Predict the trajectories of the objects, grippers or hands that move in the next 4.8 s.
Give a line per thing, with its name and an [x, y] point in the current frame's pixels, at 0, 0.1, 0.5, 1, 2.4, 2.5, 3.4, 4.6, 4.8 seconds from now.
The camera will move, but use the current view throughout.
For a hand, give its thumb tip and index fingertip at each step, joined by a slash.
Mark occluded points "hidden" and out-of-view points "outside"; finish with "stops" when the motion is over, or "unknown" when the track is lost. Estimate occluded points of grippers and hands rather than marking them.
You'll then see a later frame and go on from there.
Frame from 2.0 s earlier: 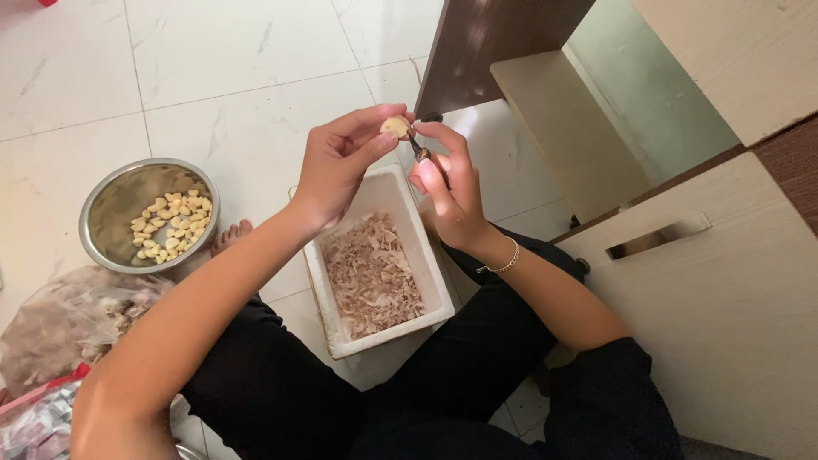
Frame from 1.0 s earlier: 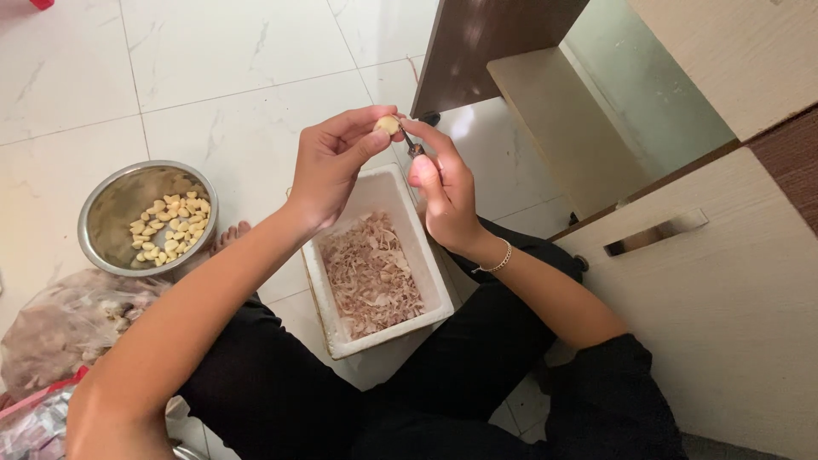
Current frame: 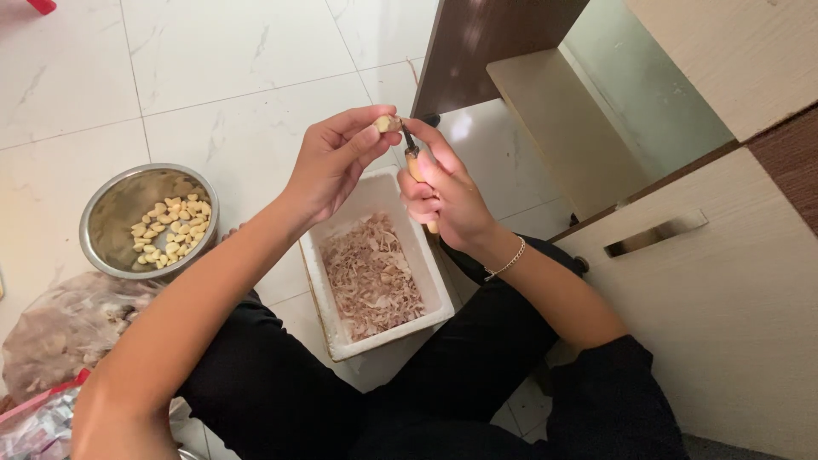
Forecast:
garlic clove: [385, 124] [383, 124] [384, 129] [383, 129] [386, 128] [385, 128] [359, 113] [385, 156] [384, 150]
small wooden-handled knife: [413, 157] [413, 158] [411, 153] [411, 153] [407, 163] [408, 162] hidden [375, 228] [373, 214]
left hand: [379, 129]/[389, 107] [375, 128]/[388, 109] [380, 123]/[386, 99] [391, 135]/[384, 107] [382, 130]/[401, 107] [382, 128]/[403, 106] [354, 112]/[376, 116] [394, 165]/[398, 144] [392, 164]/[392, 143]
right hand: [422, 151]/[405, 125] [421, 151]/[404, 125] [418, 151]/[404, 125] [414, 154]/[399, 127] [416, 157]/[397, 133] [416, 156]/[395, 131] [390, 244]/[378, 244] [380, 234]/[382, 232] [378, 223]/[382, 215]

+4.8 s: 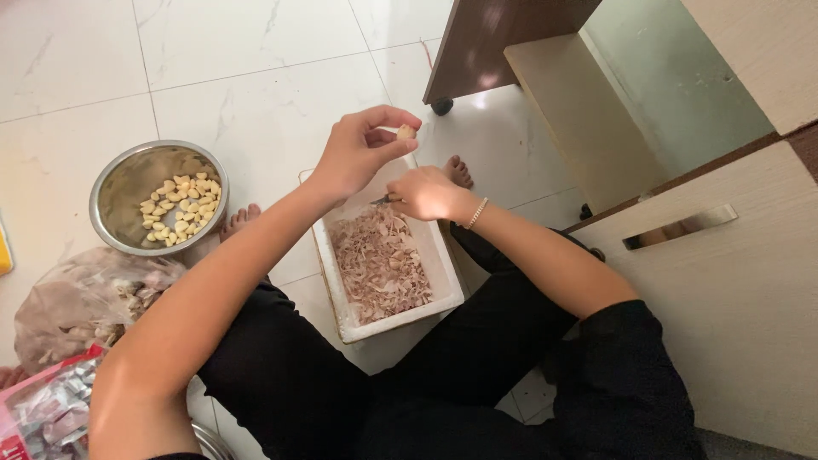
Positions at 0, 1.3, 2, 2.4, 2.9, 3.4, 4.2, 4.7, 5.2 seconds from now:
garlic clove: [405, 133] [420, 156] [415, 154] [409, 145] [410, 139] [416, 136] [427, 135] [417, 125] [415, 116]
small wooden-handled knife: [387, 199] [457, 174] [450, 170] [446, 168] [448, 163] [457, 154] [484, 126] [474, 130] [482, 126]
left hand: [413, 147]/[414, 125] [442, 183]/[431, 143] [443, 179]/[428, 143] [433, 166]/[419, 132] [429, 157]/[419, 123] [435, 159]/[429, 120] [438, 156]/[443, 102] [425, 136]/[439, 96] [417, 129]/[435, 96]
right hand: [391, 209]/[396, 200] [464, 179]/[451, 159] [468, 181]/[430, 159] [462, 169]/[424, 147] [461, 162]/[430, 142] [466, 155]/[440, 131] [494, 127]/[473, 96] [481, 133]/[462, 102] [490, 127]/[471, 95]

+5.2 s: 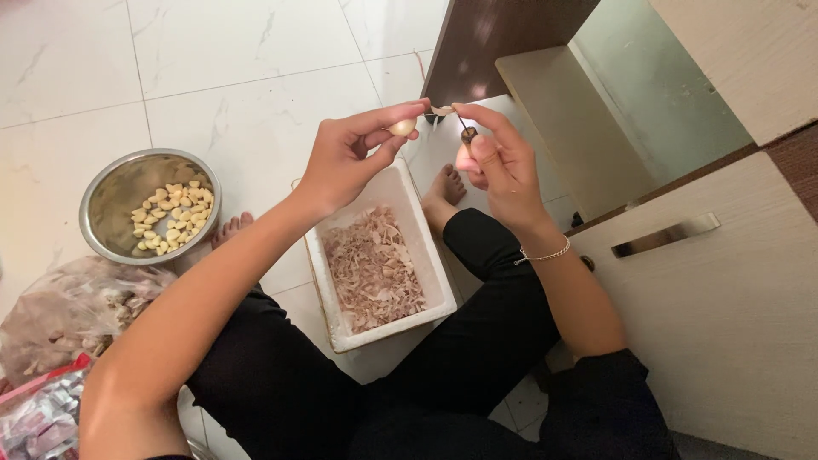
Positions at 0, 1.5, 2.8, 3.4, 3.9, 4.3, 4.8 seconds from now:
garlic clove: [403, 126] [394, 129] [408, 147] [415, 152] [420, 145] [419, 152] [422, 142]
small wooden-handled knife: [469, 135] [381, 236] [450, 140] [444, 138] [448, 136] [442, 140] [445, 144]
left hand: [405, 139]/[422, 106] [398, 138]/[412, 114] [419, 159]/[422, 135] [432, 166]/[431, 138] [412, 153]/[408, 154] [408, 152]/[398, 158] [408, 152]/[406, 153]
right hand: [477, 136]/[458, 106] [385, 245]/[388, 237] [426, 147]/[423, 148] [427, 152]/[421, 155] [425, 146]/[421, 149] [422, 150]/[418, 160] [420, 152]/[427, 159]

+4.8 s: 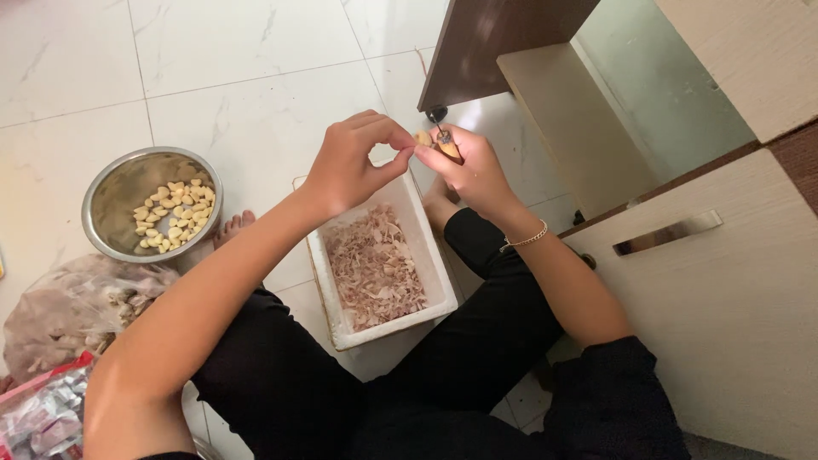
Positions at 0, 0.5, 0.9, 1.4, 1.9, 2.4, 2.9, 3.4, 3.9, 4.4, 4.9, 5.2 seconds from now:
garlic clove: [423, 139] [416, 147] [415, 149] [417, 143] [423, 146] [431, 143] [428, 143] [418, 123] [413, 124] [414, 125] [418, 123] [418, 116]
left hand: [408, 149]/[407, 151] [406, 143]/[402, 143] [401, 140]/[399, 139] [384, 165]/[380, 164] [380, 174]/[383, 175] [420, 149]/[430, 122] [428, 154]/[440, 128] [422, 137]/[428, 110] [421, 136]/[427, 107] [420, 135]/[425, 109] [420, 133]/[425, 109] [416, 127]/[422, 101]
right hand: [420, 149]/[428, 156] [421, 159]/[430, 169] [422, 156]/[430, 168] [425, 151]/[422, 151] [428, 155]/[413, 147] [435, 147]/[421, 151] [429, 147]/[435, 173] [449, 147]/[435, 121] [448, 149]/[429, 118] [450, 145]/[428, 120] [451, 139]/[436, 115] [455, 135]/[443, 108]

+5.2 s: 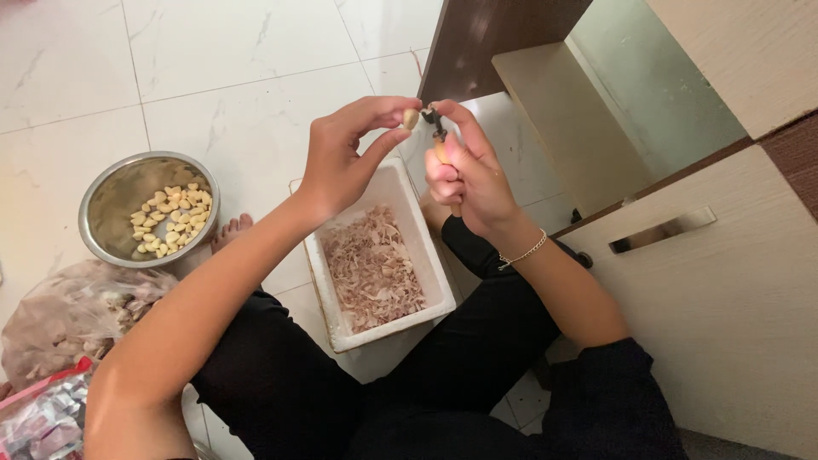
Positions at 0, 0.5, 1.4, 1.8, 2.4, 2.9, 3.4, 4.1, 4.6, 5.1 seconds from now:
garlic clove: [410, 118] [402, 117] [389, 141] [393, 149] [401, 135] [417, 149] [411, 134] [411, 138] [415, 141] [354, 102]
small wooden-handled knife: [440, 138] [422, 152] [383, 225] [374, 242] [404, 217] [447, 148] [447, 154] [441, 151] [448, 142] [388, 223]
left hand: [409, 128]/[414, 102] [395, 117]/[412, 101] [390, 144]/[398, 134] [394, 159]/[394, 144] [404, 138]/[408, 117] [420, 151]/[425, 141] [409, 137]/[415, 117] [413, 141]/[415, 123] [414, 144]/[419, 123] [355, 100]/[354, 94]
right hand: [448, 136]/[436, 109] [427, 154]/[413, 127] [384, 252]/[376, 246] [392, 244]/[391, 240] [379, 232]/[389, 228] [440, 158]/[435, 133] [450, 161]/[433, 129] [445, 156]/[424, 129] [453, 149]/[439, 123] [394, 223]/[377, 224]

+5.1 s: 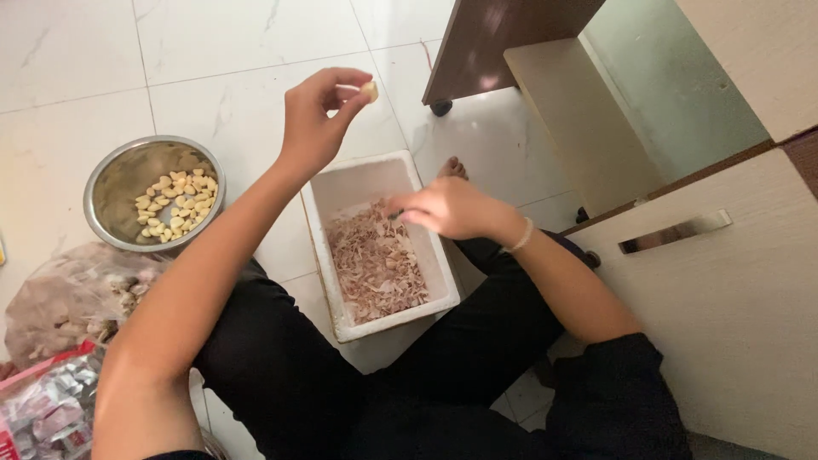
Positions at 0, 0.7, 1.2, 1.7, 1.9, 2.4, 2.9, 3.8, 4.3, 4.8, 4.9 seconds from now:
garlic clove: [369, 91] [384, 164] [404, 146] [423, 140] [429, 142] [436, 148] [433, 148] [431, 141] stops
small wooden-handled knife: [397, 215] [388, 220] [418, 179] [464, 135] [461, 140] [461, 157] [453, 158] [454, 157] [459, 152] stops
left hand: [371, 89]/[369, 83] [379, 170]/[381, 167] [402, 152]/[411, 128] [430, 147]/[436, 126] [427, 147]/[441, 131] [432, 152]/[435, 144] [424, 153]/[421, 160] [407, 133]/[404, 131] [388, 121]/[387, 116] [362, 197]/[368, 202] [355, 202]/[359, 203]
right hand: [404, 215]/[386, 216] [399, 230]/[400, 221] [400, 190]/[407, 183] [429, 150]/[439, 130] [423, 155]/[433, 136] [435, 151]/[440, 142] [435, 155]/[441, 152] [428, 149]/[438, 144] [428, 150]/[451, 150] [425, 148]/[444, 132] [428, 147]/[447, 129]

